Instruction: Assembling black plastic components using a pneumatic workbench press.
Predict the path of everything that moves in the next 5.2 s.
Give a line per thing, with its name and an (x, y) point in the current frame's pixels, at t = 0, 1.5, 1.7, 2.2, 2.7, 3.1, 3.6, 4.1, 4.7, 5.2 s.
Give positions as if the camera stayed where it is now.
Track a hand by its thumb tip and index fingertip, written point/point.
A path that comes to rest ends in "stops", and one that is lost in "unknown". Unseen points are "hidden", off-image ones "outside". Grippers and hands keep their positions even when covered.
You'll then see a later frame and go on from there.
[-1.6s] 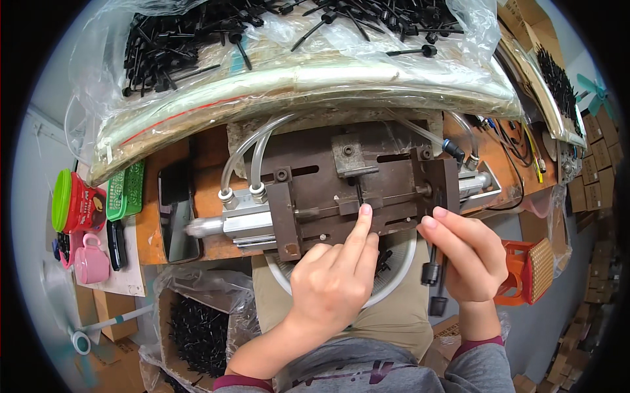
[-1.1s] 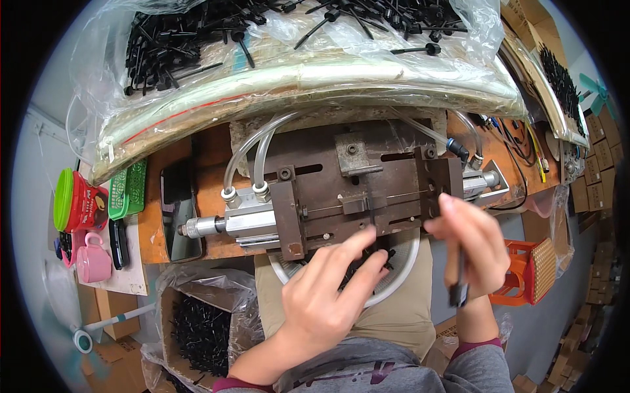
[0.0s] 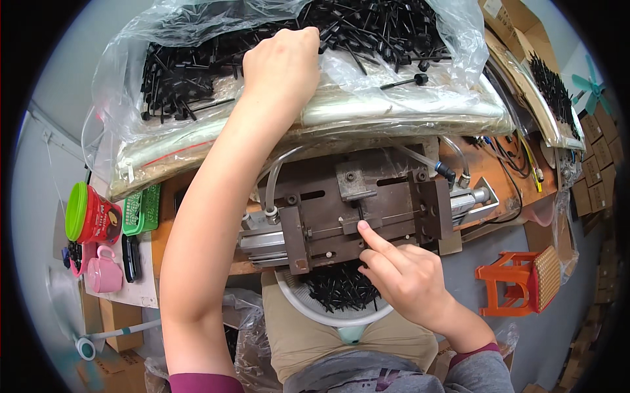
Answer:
black plastic pin: hidden (374, 212) (366, 214) (362, 211) (360, 220) hidden hidden hidden hidden hidden
black plastic pin: hidden hidden hidden hidden (359, 77) (371, 238) (366, 211) hidden hidden hidden
black plastic pin: hidden hidden hidden hidden (383, 84) (417, 144) (452, 233) (370, 231) (371, 215) hidden
black plastic pin: hidden hidden hidden hidden hidden hidden hidden hidden (267, 91) (361, 215)
left hand: (308, 60)/(309, 44) (373, 290)/(383, 267) (373, 285)/(381, 263) (368, 268)/(371, 253) (370, 271)/(367, 244) (376, 290)/(373, 267) (374, 268)/(371, 254) (325, 163)/(324, 142) (263, 133)/(267, 118) (369, 277)/(371, 260)
right hand: (377, 268)/(376, 262) (344, 69)/(333, 44) (347, 60)/(329, 34) (380, 72)/(387, 63) (398, 94)/(393, 80) (412, 227)/(397, 193) (424, 263)/(448, 215) (390, 275)/(392, 263) (380, 257)/(391, 243) (316, 89)/(311, 68)

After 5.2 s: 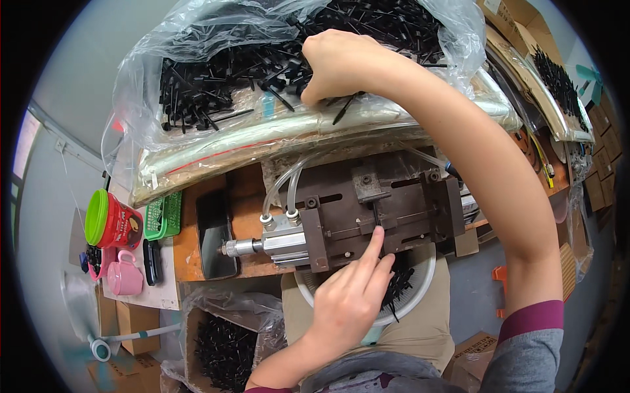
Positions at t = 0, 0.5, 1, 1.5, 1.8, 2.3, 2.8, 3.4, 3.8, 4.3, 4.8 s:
black plastic pin: (376, 217) (380, 212) (386, 239) hidden hidden hidden hidden hidden hidden hidden hidden
black plastic pin: hidden (355, 13) (400, 270) (379, 215) (377, 222) hidden hidden hidden hidden hidden hidden
black plastic pin: hidden (377, 18) (424, 146) (435, 252) (416, 248) (376, 216) (388, 236) hidden hidden hidden hidden
black plastic pin: hidden hidden hidden hidden hidden hidden (348, 124) (377, 218) (377, 214) (373, 218) hidden
bunch of black plastic pins: hidden hidden hidden hidden hidden hidden hidden (399, 76) (395, 44) (428, 173) (442, 208)
left hand: (385, 277)/(386, 260) (382, 270)/(385, 253) (396, 286)/(392, 260) (388, 269)/(387, 253) (390, 272)/(386, 252) (338, 92)/(341, 80) (355, 208)/(377, 165) (387, 271)/(387, 254) (384, 268)/(384, 254) (385, 283)/(375, 231) (385, 284)/(391, 264)
right hand: (327, 98)/(321, 77) (351, 47)/(347, 36) (412, 258)/(403, 234) (420, 273)/(431, 246) (414, 272)/(417, 255) (396, 269)/(395, 264) (420, 99)/(423, 73) (418, 88)/(415, 74) (394, 64)/(408, 59) (420, 166)/(405, 145) (435, 226)/(429, 199)

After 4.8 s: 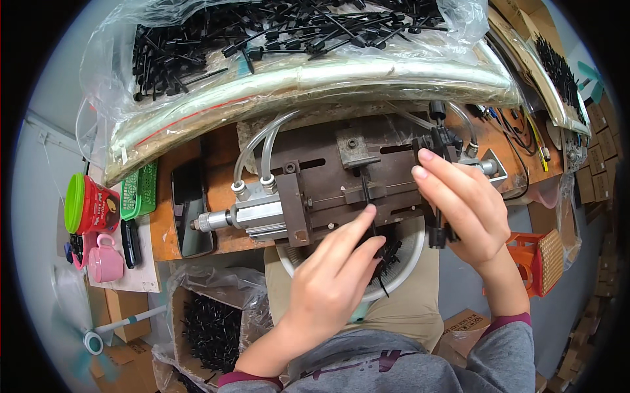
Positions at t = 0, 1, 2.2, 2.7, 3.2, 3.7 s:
bunch of black plastic pins: (440, 177) (466, 202) (475, 201) (446, 225) (437, 225) (428, 225)
black plastic pin: hidden hidden hidden (420, 250) (364, 186) (371, 200)
left hand: (373, 260)/(380, 239) (371, 258)/(376, 235) (376, 252)/(374, 232) (402, 280)/(403, 244) (373, 247)/(373, 230) (394, 275)/(410, 252)
right hand: (431, 197)/(426, 166) (446, 209)/(448, 195) (462, 203)/(455, 181) (425, 244)/(427, 229) (450, 220)/(452, 200) (420, 227)/(424, 224)

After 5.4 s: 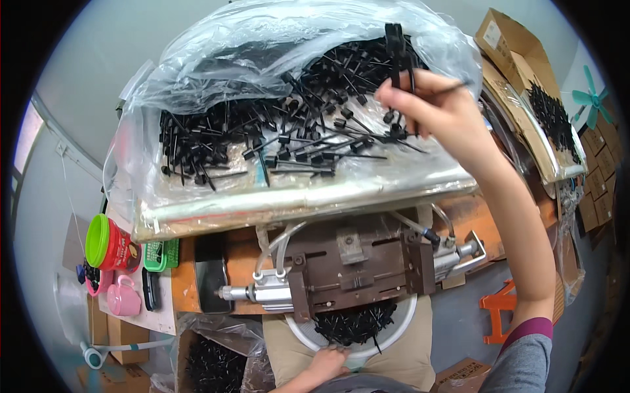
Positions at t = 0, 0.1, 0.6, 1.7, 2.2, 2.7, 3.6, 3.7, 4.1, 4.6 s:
bunch of black plastic pins: (402, 79) (408, 85) (497, 198) (467, 281) (455, 322) (480, 318) (432, 335) (425, 335) stops
black plastic pin: hidden hidden hidden (361, 306) (360, 269) (366, 282) hidden hidden hidden hidden
black plastic pin: hidden hidden hidden hidden hidden hidden hidden hidden (371, 302) (358, 269)
left hand: (346, 367)/(348, 353) (346, 363)/(347, 354) (349, 352)/(356, 342) (364, 348)/(368, 336) (360, 315)/(363, 301) outside outside/(400, 382) (396, 389)/(389, 357) (369, 340)/(375, 325) (362, 315)/(363, 301)
right hand: (384, 98)/(385, 101) (393, 107)/(409, 114) (496, 183)/(465, 184) (439, 289)/(431, 281) (419, 301)/(427, 289) (446, 297)/(454, 286) (413, 302)/(418, 296) (408, 304)/(411, 297) (403, 297)/(408, 289) (407, 298)/(413, 290)

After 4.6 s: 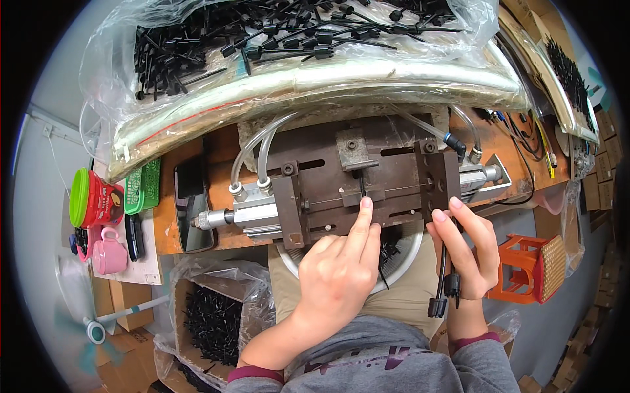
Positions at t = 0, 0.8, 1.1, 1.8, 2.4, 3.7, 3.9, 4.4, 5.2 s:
bunch of black plastic pins: (445, 275) (445, 270) (440, 269) (456, 254) (427, 234) hidden hidden hidden hidden
bunch of black plastic pins: hidden hidden hidden hidden hidden (364, 20) (372, 33) (391, 12) (468, 155)
left hand: (367, 249)/(370, 229) (368, 250)/(371, 234) (375, 255)/(374, 232) (368, 257)/(371, 240) (385, 259)/(389, 230) (371, 244)/(370, 230) (370, 243)/(368, 231) (399, 296)/(391, 261) (374, 287)/(371, 261)
right hand: (425, 226)/(435, 213) (421, 223)/(433, 204) (418, 223)/(431, 201) (421, 238)/(433, 213) (397, 267)/(412, 257) (381, 37)/(377, 25) (392, 51)/(377, 30) (379, 6)/(383, 5) (466, 140)/(448, 132)

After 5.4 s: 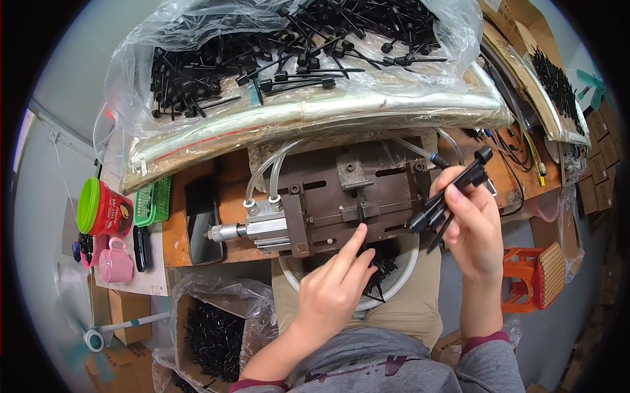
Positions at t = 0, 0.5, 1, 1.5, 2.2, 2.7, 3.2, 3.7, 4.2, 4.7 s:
bunch of black plastic pins: (451, 196) (435, 224) (465, 205) (465, 226) (412, 240) (401, 240) (444, 240) (445, 252) (433, 237) (445, 236)
black plastic pin: hidden hidden (378, 250) (360, 205) hidden hidden hidden hidden hidden hidden
black plastic pin: hidden hidden hidden hidden (388, 211) (377, 213) (363, 217) (358, 205) (366, 232) hidden
black plastic pin: hidden hidden hidden hidden hidden hidden hidden hidden (387, 246) (361, 205)
left hand: (370, 271)/(369, 254) (369, 263)/(373, 240) (379, 298)/(382, 277) (367, 260)/(367, 242) (388, 261)/(389, 248) (384, 267)/(386, 258) (364, 270)/(367, 252) (363, 260)/(364, 244) (382, 292)/(389, 271) (367, 260)/(368, 241)
right hand: (447, 185)/(436, 181) (429, 218)/(420, 215) (454, 205)/(448, 193) (446, 219)/(457, 208) (396, 238)/(406, 233) (392, 241)/(400, 234) (417, 234)/(421, 225) (428, 242)/(433, 231) (423, 240)/(425, 220) (435, 241)/(432, 232)

